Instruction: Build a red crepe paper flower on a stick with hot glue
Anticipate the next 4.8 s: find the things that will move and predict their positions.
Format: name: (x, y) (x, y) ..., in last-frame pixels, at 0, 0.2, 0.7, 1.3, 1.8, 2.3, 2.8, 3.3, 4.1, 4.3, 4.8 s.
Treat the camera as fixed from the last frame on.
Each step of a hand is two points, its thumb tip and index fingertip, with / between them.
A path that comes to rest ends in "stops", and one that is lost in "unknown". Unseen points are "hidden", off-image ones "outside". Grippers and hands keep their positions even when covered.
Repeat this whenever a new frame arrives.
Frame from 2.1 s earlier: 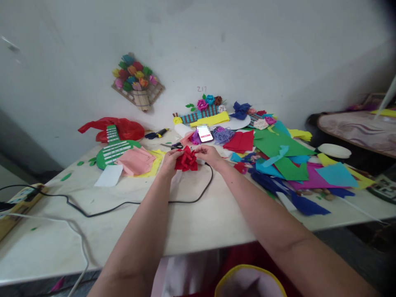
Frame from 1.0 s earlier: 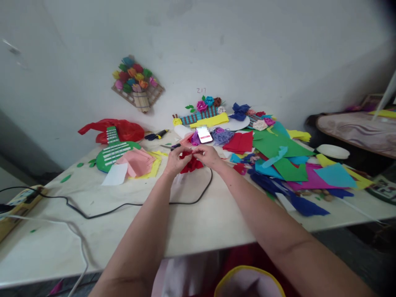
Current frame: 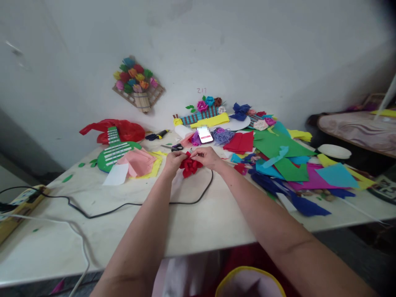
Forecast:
left hand: (189, 155)/(187, 157) (190, 155)/(187, 158) (189, 157)/(188, 153) (193, 158)/(191, 159) (192, 158)/(191, 160) (192, 160)/(191, 161) (190, 157)/(188, 159) (189, 156)/(187, 159) (190, 156)/(188, 159) (191, 156)/(189, 159) (196, 159)/(193, 161)
right hand: (192, 158)/(189, 158) (192, 158)/(189, 158) (193, 157)/(190, 158) (193, 156)/(189, 156) (192, 156)/(189, 156) (192, 157)/(189, 157) (191, 156)/(189, 155) (191, 160)/(190, 160) (194, 147)/(191, 156) (193, 151)/(192, 152) (195, 155)/(193, 157)

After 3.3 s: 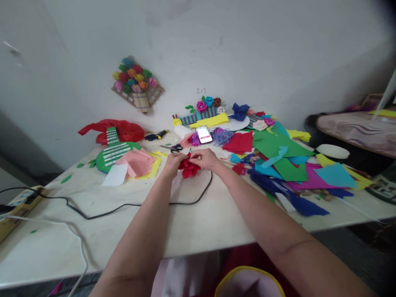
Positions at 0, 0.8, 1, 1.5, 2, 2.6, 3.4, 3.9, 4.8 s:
thin wooden stick: hidden hidden hidden hidden hidden hidden (213, 136) (216, 135) (196, 150)
right hand: (190, 160)/(189, 160) (193, 147)/(191, 156) (192, 151)/(191, 152) (194, 155)/(192, 157) (193, 156)/(191, 158) (216, 145)/(215, 151) (219, 140)/(215, 139) (220, 135)/(218, 134) (197, 152)/(193, 149)

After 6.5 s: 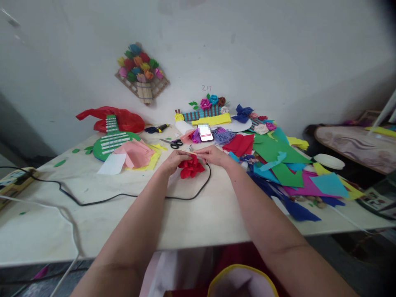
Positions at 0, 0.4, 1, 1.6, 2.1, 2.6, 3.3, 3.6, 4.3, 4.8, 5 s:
left hand: (192, 160)/(195, 158) (192, 158)/(193, 157) (193, 154)/(190, 157) stops

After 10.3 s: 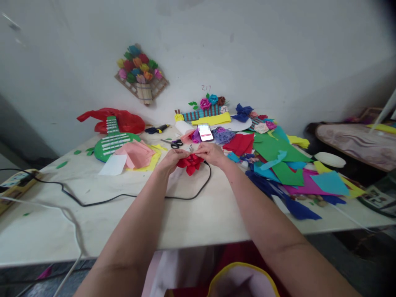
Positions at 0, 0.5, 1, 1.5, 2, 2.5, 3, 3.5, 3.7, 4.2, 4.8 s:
red crepe paper flower: (190, 163) (190, 163) (190, 162) (190, 162) (189, 161) (188, 159) (187, 158) (186, 157) (185, 156) (182, 152) (179, 151)
white hot glue gun: hidden hidden hidden hidden hidden (199, 159) (199, 159) (199, 159) (196, 158) (194, 156) (212, 141)
thin wooden stick: (191, 152) (191, 151) (191, 151) (191, 151) (191, 150) (202, 149) (210, 154) hidden hidden hidden hidden
left hand: (191, 154)/(190, 156) (191, 154)/(190, 154) (191, 153)/(189, 153) (190, 154)/(189, 154) (190, 153)/(188, 154) (189, 151)/(186, 153) (189, 149)/(185, 153) (186, 148)/(183, 150) (186, 147)/(183, 149) (181, 144)/(179, 147) (178, 143)/(175, 147)
right hand: (196, 154)/(192, 154) (196, 154)/(193, 154) (196, 153)/(192, 152) (196, 154)/(192, 153) (196, 153)/(192, 152) (206, 148)/(206, 150) (213, 153)/(212, 154) (197, 157)/(196, 155) (195, 161)/(193, 155) (202, 160)/(194, 150) (201, 147)/(204, 146)

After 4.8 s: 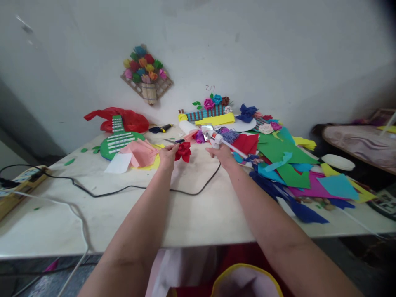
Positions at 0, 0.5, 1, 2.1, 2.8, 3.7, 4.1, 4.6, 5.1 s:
white hot glue gun: (216, 141) (207, 144) (204, 146) (202, 146) (203, 146) (208, 146) (200, 152) (197, 156) (198, 157)
right hand: (205, 147)/(207, 146) (200, 153)/(202, 153) (198, 154)/(202, 156) (198, 154)/(200, 154) (198, 154)/(203, 156) (203, 151)/(206, 150) (207, 158)/(203, 151) (204, 160)/(201, 152) unknown

